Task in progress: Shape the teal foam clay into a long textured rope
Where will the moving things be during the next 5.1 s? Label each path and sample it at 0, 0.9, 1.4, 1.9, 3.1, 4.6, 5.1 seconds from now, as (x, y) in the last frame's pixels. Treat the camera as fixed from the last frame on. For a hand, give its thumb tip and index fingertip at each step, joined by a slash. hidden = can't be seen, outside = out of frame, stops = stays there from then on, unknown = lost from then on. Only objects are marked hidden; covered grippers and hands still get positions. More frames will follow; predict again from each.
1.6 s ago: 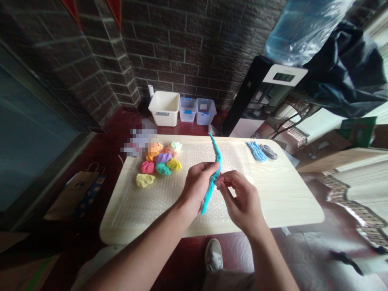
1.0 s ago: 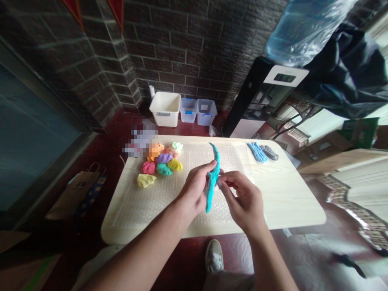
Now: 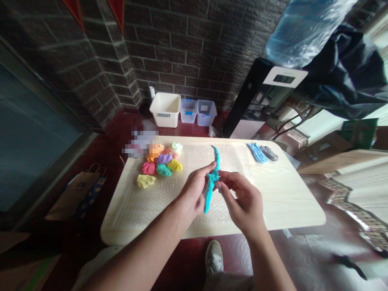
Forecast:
teal foam clay rope: (214, 176) (213, 176) (216, 178) (216, 178) (215, 179) (218, 172) (228, 198)
left hand: (217, 161)/(218, 172) (213, 162)/(219, 164) (215, 163)/(221, 169) (218, 164)/(223, 173) (216, 163)/(223, 165) (220, 168)/(225, 168) (232, 197)/(232, 199)
right hand: (218, 184)/(217, 176) (219, 183)/(218, 179) (222, 180)/(221, 182) (219, 182)/(219, 184) (221, 183)/(219, 183) (240, 172)/(235, 170) (242, 167)/(235, 172)

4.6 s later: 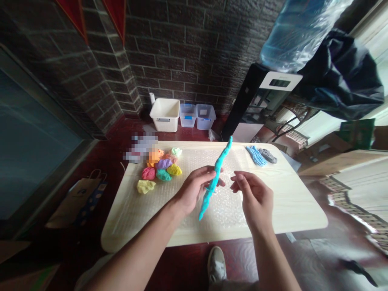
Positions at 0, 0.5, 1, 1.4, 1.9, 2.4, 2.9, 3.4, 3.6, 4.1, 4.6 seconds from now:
teal foam clay rope: (216, 177) (226, 202) (195, 166) (215, 169) (183, 193) (183, 222) (192, 211) (206, 177) (209, 176) (198, 175) (188, 172)
left hand: (217, 173)/(223, 172) (230, 201)/(230, 204) (202, 177)/(197, 177) (183, 195)/(188, 188) (159, 240)/(170, 221) (183, 241)/(185, 231) (201, 233)/(195, 213) (214, 187)/(209, 183) (215, 181)/(212, 178) (199, 171)/(202, 169) (189, 170)/(192, 164)
right hand: (237, 176)/(233, 174) (239, 171)/(233, 176) (192, 208)/(193, 205) (197, 208)/(195, 205) (166, 236)/(173, 232) (189, 256)/(192, 255) (206, 251)/(203, 240) (218, 207)/(217, 206) (217, 203)/(215, 203) (227, 183)/(220, 178) (203, 183)/(199, 178)

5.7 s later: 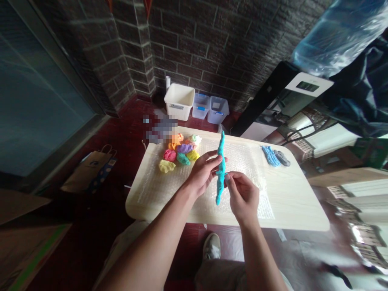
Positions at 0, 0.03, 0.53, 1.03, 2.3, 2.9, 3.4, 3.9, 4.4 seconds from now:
teal foam clay rope: (222, 167) (222, 167) (223, 170) (223, 170) hidden (219, 161) (226, 163) (232, 166) (231, 168)
right hand: (227, 176)/(225, 179) (227, 176)/(225, 179) (226, 179)/(223, 176) (227, 180)/(224, 178) (175, 123)/(172, 115) (236, 168)/(222, 167) (229, 179)/(229, 173) (238, 174)/(234, 172) (237, 174)/(233, 175)

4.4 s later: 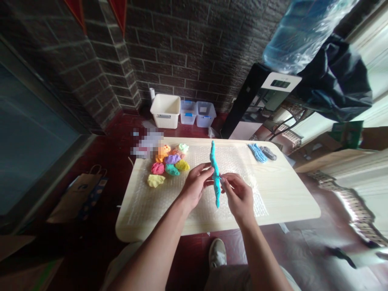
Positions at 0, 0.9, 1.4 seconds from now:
teal foam clay rope: (216, 173) (212, 166) (212, 165)

